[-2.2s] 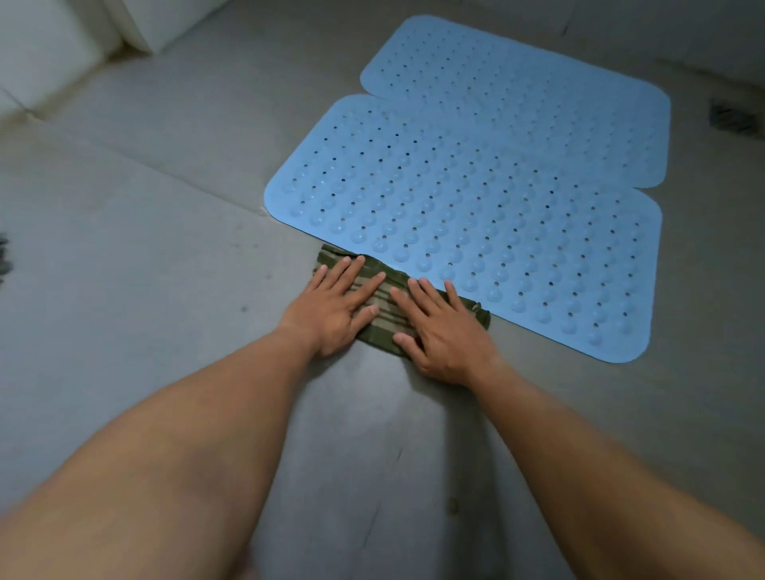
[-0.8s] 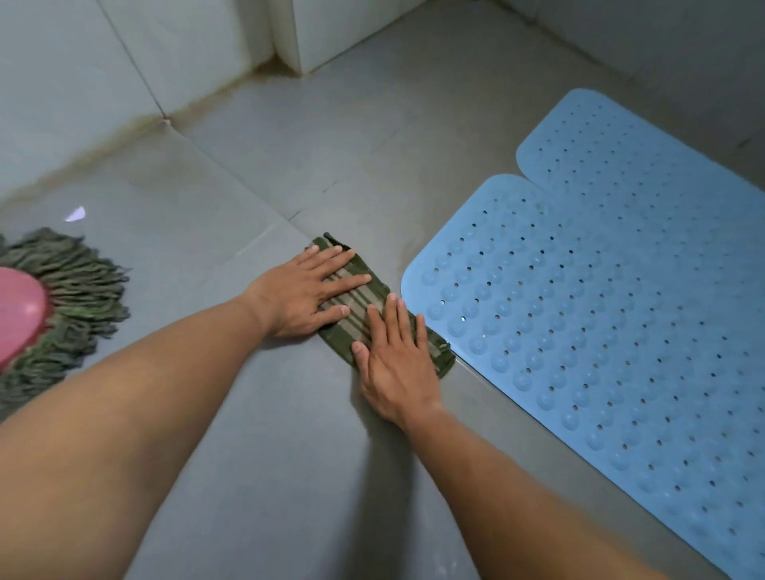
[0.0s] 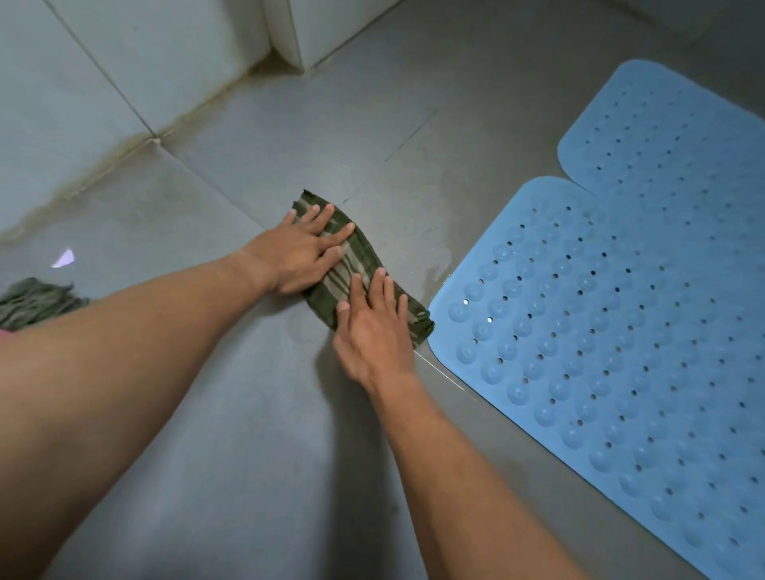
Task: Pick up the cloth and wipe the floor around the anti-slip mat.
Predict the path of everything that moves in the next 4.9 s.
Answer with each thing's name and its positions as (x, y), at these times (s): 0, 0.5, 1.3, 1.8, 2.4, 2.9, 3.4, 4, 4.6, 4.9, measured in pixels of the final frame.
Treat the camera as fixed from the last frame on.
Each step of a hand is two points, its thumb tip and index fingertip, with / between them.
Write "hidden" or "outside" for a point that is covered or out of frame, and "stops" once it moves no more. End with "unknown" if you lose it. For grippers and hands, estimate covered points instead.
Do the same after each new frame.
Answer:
green striped cloth: (351, 270) (367, 237) (387, 204) (433, 166) (447, 153) (472, 126) (476, 127) (489, 114) (515, 87) (522, 79)
left hand: (342, 250)/(351, 219) (356, 225)/(358, 190) (375, 195)/(378, 161) (423, 154)/(424, 125) (442, 136)/(444, 109) (468, 111)/(472, 85) (467, 114)/(469, 88) (484, 99)/(489, 73) (512, 74)/(514, 50) (520, 64)/(521, 42)
right hand: (347, 300)/(361, 270) (377, 264)/(393, 226) (393, 225)/(413, 195) (443, 180)/(463, 154) (463, 164)/(499, 158) (491, 132)/(525, 125) (494, 129)/(526, 121) (504, 116)/(534, 111) (530, 89)/(559, 82) (539, 78)/(568, 72)

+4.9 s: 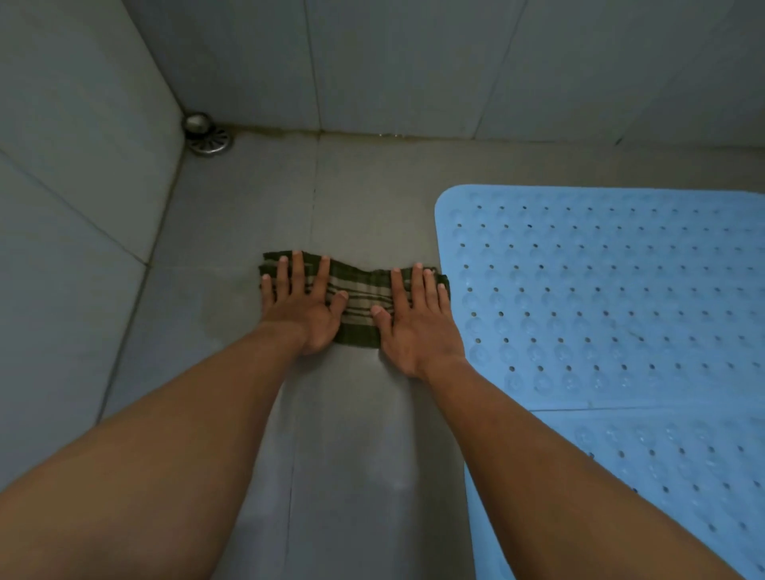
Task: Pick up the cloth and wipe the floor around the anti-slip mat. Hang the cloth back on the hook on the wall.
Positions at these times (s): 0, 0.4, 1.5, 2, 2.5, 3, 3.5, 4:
green striped cloth: (357, 303) (358, 254) (357, 198) (358, 172) (362, 157) outside hidden hidden
left hand: (344, 290)/(323, 255) (345, 243)/(328, 212) (345, 190)/(330, 161) (337, 160)/(331, 139) (322, 137)/(318, 124) outside unknown
right hand: (379, 302)/(399, 267) (377, 251)/(397, 220) (375, 193)/(389, 169) (379, 164)/(395, 141) (405, 138)/(405, 135) outside unknown

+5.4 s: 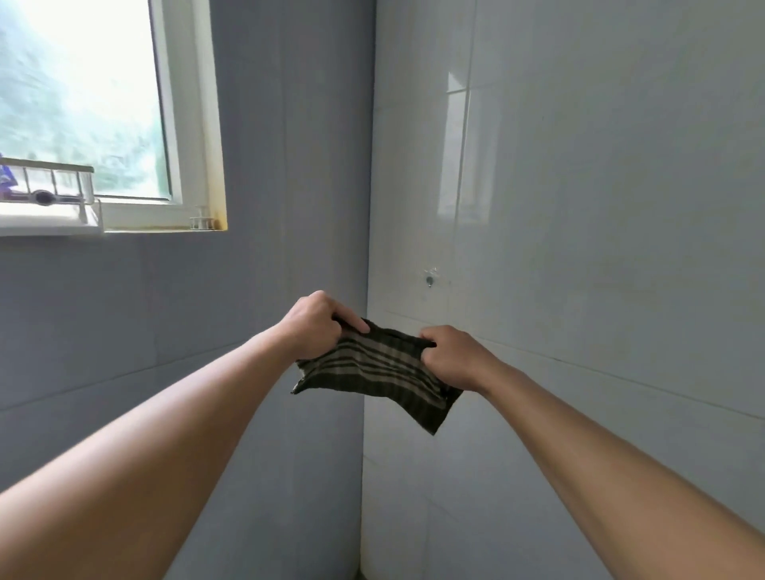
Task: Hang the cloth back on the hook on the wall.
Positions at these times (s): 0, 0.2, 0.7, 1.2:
green striped cloth: (380, 365) (390, 340) (414, 297) (424, 282)
left hand: (333, 323)/(368, 329) (349, 303)/(386, 308) (395, 279)/(416, 276) (406, 274)/(422, 261)
right hand: (429, 352)/(423, 361) (416, 325)/(427, 338) (438, 293)/(429, 290) (442, 283)/(437, 274)

